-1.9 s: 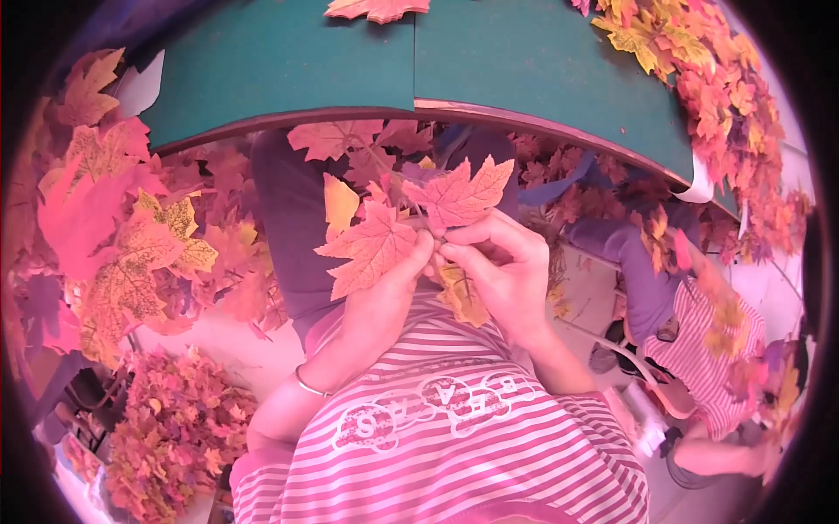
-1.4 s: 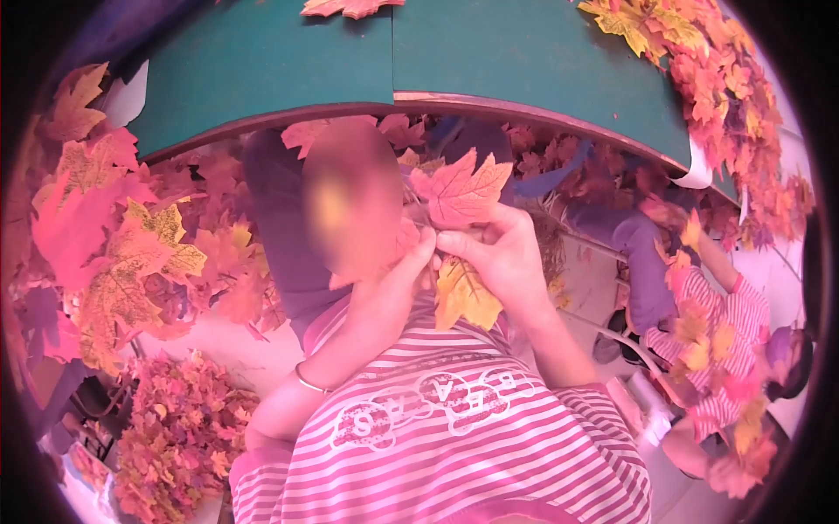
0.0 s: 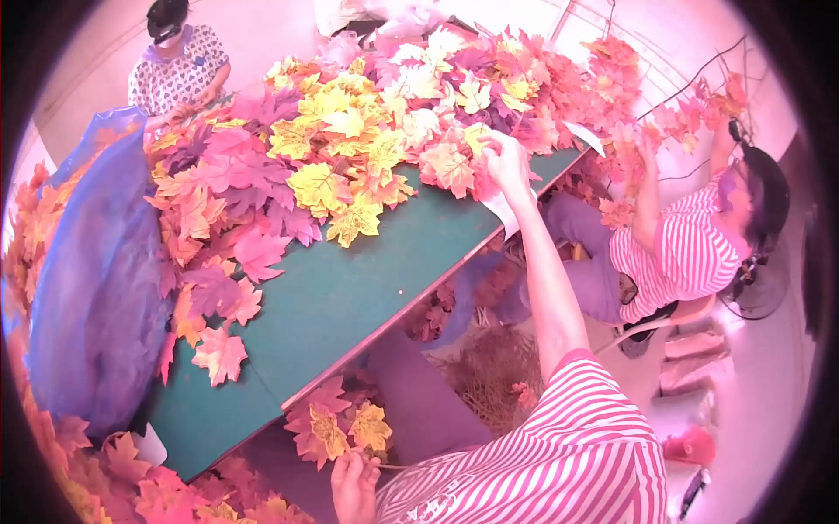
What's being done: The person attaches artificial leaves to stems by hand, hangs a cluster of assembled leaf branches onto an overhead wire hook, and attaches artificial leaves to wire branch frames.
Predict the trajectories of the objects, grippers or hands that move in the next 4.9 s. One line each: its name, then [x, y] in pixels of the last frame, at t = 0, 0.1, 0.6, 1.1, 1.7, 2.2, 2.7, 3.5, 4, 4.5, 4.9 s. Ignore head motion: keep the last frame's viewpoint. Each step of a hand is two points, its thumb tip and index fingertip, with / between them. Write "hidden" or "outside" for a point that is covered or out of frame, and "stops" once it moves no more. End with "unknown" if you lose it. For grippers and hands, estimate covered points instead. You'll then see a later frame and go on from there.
artificial maple leaf branch: [338, 426] [339, 424] [342, 421] [340, 426] [319, 436] [319, 442] [317, 442] [314, 444] [317, 438] [289, 452] [306, 453]
yellow speckled maple leaf: [370, 427] [370, 426] [375, 425] [371, 428] [352, 429] [346, 437] [348, 434] [344, 435] [352, 428] [315, 432] [322, 441]
red speckled maple leaf: [448, 165] [448, 165] [448, 158] [464, 121] [385, 467] [391, 466] [391, 467] [390, 466] [379, 461] [369, 456] [361, 452]
left hand: [352, 454]/[356, 452] [351, 452]/[355, 451] [356, 449]/[360, 447] [357, 449]/[359, 444] [350, 460]/[358, 452] [348, 462]/[356, 453] [351, 465]/[358, 454] [350, 466]/[356, 457] [359, 459]/[364, 455] [326, 475]/[329, 470] [346, 480]/[333, 454]
right hand: [485, 146]/[484, 140] [481, 148]/[478, 137] [461, 166]/[460, 161] [468, 112]/[477, 115] [372, 458]/[368, 446] [375, 460]/[371, 453] [374, 461]/[372, 457] [372, 461]/[371, 456] [370, 454]/[362, 451] [330, 478]/[327, 472] [231, 253]/[220, 233]

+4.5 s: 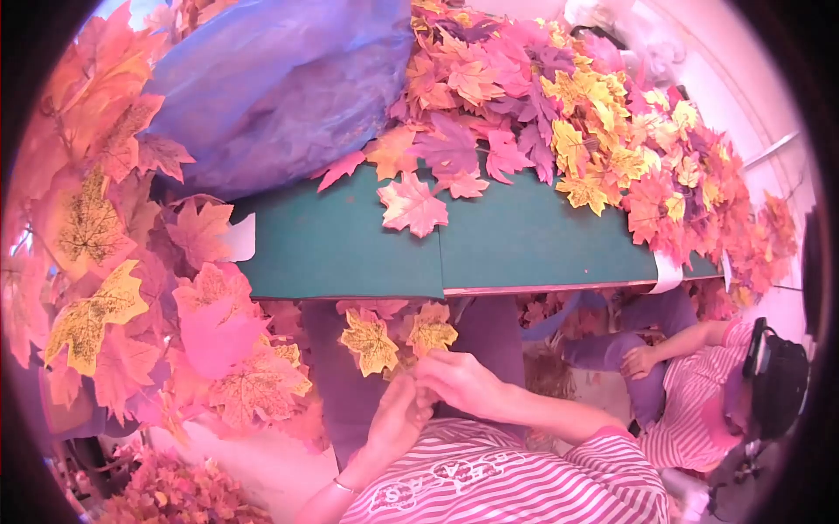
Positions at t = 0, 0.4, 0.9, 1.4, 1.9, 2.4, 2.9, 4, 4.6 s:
artificial maple leaf branch: [393, 335] [406, 347] [409, 343] [409, 347] [401, 345] [403, 343] [429, 338] [424, 336] [424, 331]
red speckled maple leaf: [466, 386] [459, 378] [450, 371] [439, 373] [433, 366] [432, 362] [465, 347] [460, 328] [451, 320]
pink maple leaf: [412, 206] [412, 206] [412, 206] [412, 206] [433, 198] [427, 213] [466, 405] [472, 395] [474, 390]
pale orange maple leaf: [391, 152] [391, 152] [391, 152] [391, 152] [371, 219] [456, 216] stops
left hand: [407, 380]/[414, 377] [430, 395]/[429, 364] [431, 392]/[424, 359] [423, 396]/[423, 382] [422, 391]/[420, 379] [415, 386]/[417, 379] [440, 376]/[443, 370] [443, 376]/[447, 366] [443, 371]/[447, 363]
right hand: [421, 385]/[425, 378] [488, 130]/[488, 108] [453, 125]/[446, 115] [459, 133]/[467, 122] [456, 231]/[437, 225] [412, 236]/[414, 231] [462, 402]/[465, 393] [465, 385]/[462, 377] [468, 380]/[466, 373]

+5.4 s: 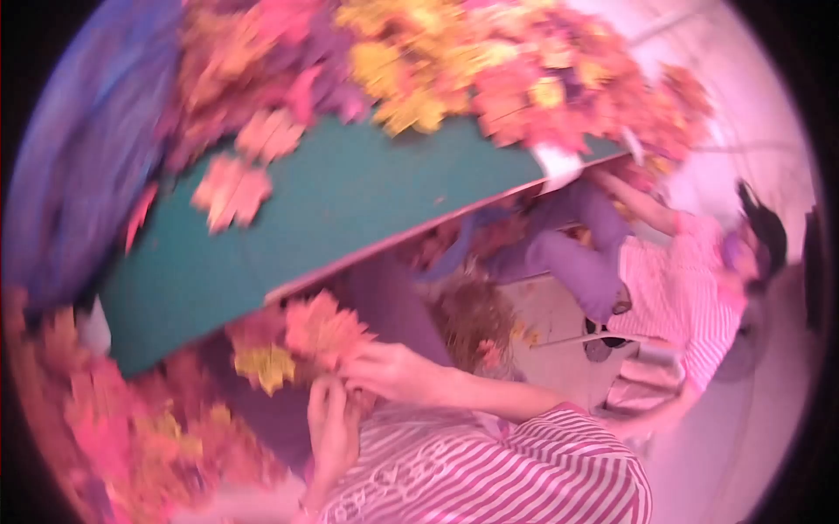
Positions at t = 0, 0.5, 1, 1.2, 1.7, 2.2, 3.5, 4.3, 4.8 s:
artificial maple leaf branch: [299, 343] [322, 373] [311, 352] [298, 361] [264, 368] [263, 369] hidden hidden hidden
red speckled maple leaf: [321, 327] [345, 356] [333, 342] [314, 346] [282, 361] [280, 364] hidden hidden hidden
pink maple leaf: [374, 388] [379, 392] [365, 369] [359, 361] [321, 355] [321, 356] hidden hidden hidden
small red maple leaf: hidden [535, 99] [538, 113] [372, 408] [349, 400] [352, 401] hidden hidden hidden
left hand: [339, 384]/[342, 378] [366, 419]/[347, 393] [348, 400]/[347, 383] [333, 401]/[325, 373] [306, 389]/[283, 364] [311, 391]/[279, 369] unknown
right hand: [361, 374]/[355, 364] [536, 99]/[540, 97] [506, 113]/[509, 109] [366, 390]/[359, 379] [332, 400]/[328, 391] [332, 403]/[330, 396] unknown

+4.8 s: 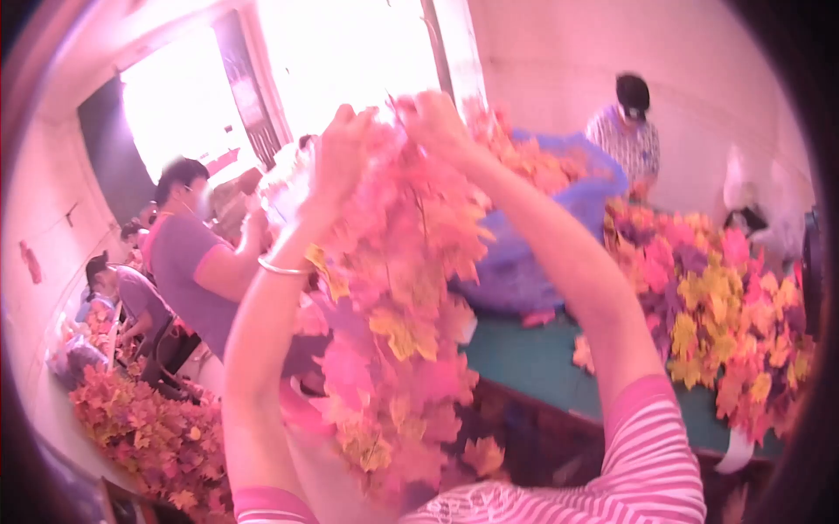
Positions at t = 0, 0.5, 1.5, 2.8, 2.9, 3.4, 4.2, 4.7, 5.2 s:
cluster of assembled leaf branches: [393, 308] [393, 308] [393, 308] [393, 308] [393, 308] [415, 277] [415, 282] stops
left hand: [366, 124]/[374, 109] [516, 488]/[537, 465] [395, 429]/[395, 421] [494, 149]/[427, 95] [457, 89]/[394, 72] [392, 170]/[389, 152] [393, 175]/[394, 170] [404, 170]/[399, 169] [423, 181]/[406, 178]
right hand: [395, 105]/[400, 112] [547, 367]/[536, 351] [585, 494]/[578, 489] [448, 120]/[453, 117] [424, 118]/[429, 118] [431, 133]/[418, 122] [438, 140]/[429, 126] stops

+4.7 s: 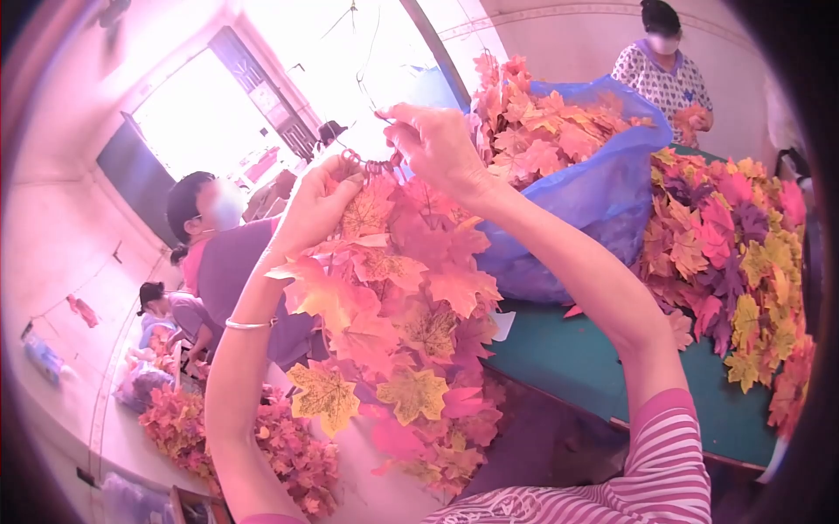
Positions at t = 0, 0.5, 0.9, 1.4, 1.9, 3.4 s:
cluster of assembled leaf branches: [393, 314] [389, 320] [383, 317] [382, 319] [384, 323] [379, 326]
left hand: [360, 176]/[362, 172] [383, 186]/[371, 182] [363, 198]/[358, 182] [362, 198]/[365, 176] [361, 205]/[367, 186] [353, 212]/[361, 192]
right hand: [392, 130]/[383, 113] [386, 130]/[380, 117] [388, 130]/[376, 116] [380, 130]/[371, 119] [380, 136]/[369, 125] [381, 188]/[369, 170]

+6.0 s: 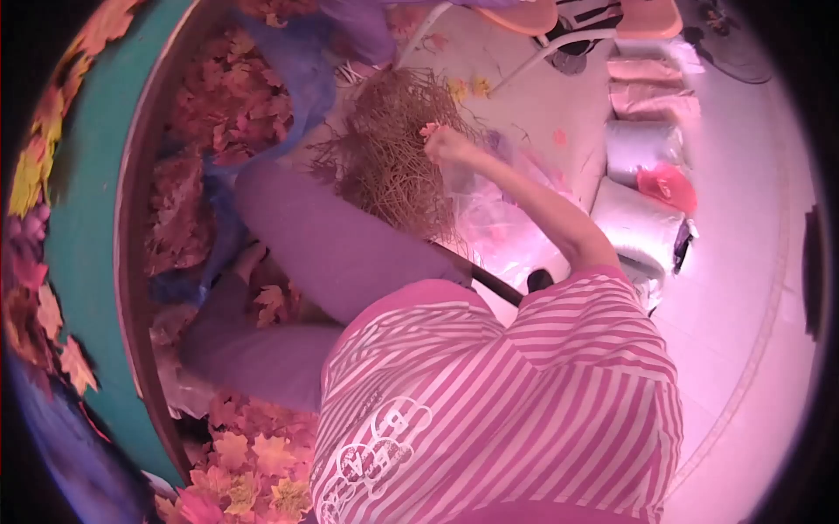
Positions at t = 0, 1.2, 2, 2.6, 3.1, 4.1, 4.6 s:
bunch of bare brown stems: [409, 164] [414, 148] [398, 147] [416, 161] [412, 172] [360, 92] [354, 123]
small coral maple leaf: [430, 131] [430, 131] [422, 103] hidden hidden hidden hidden
left hand: outside [394, 169]/[408, 177] [390, 190]/[405, 188] [419, 202]/[425, 201] [421, 203]/[426, 199] [376, 100]/[370, 92] [345, 138]/[364, 138]
right hand: [427, 151]/[424, 152] [436, 213]/[432, 206] [434, 105]/[428, 104] unknown

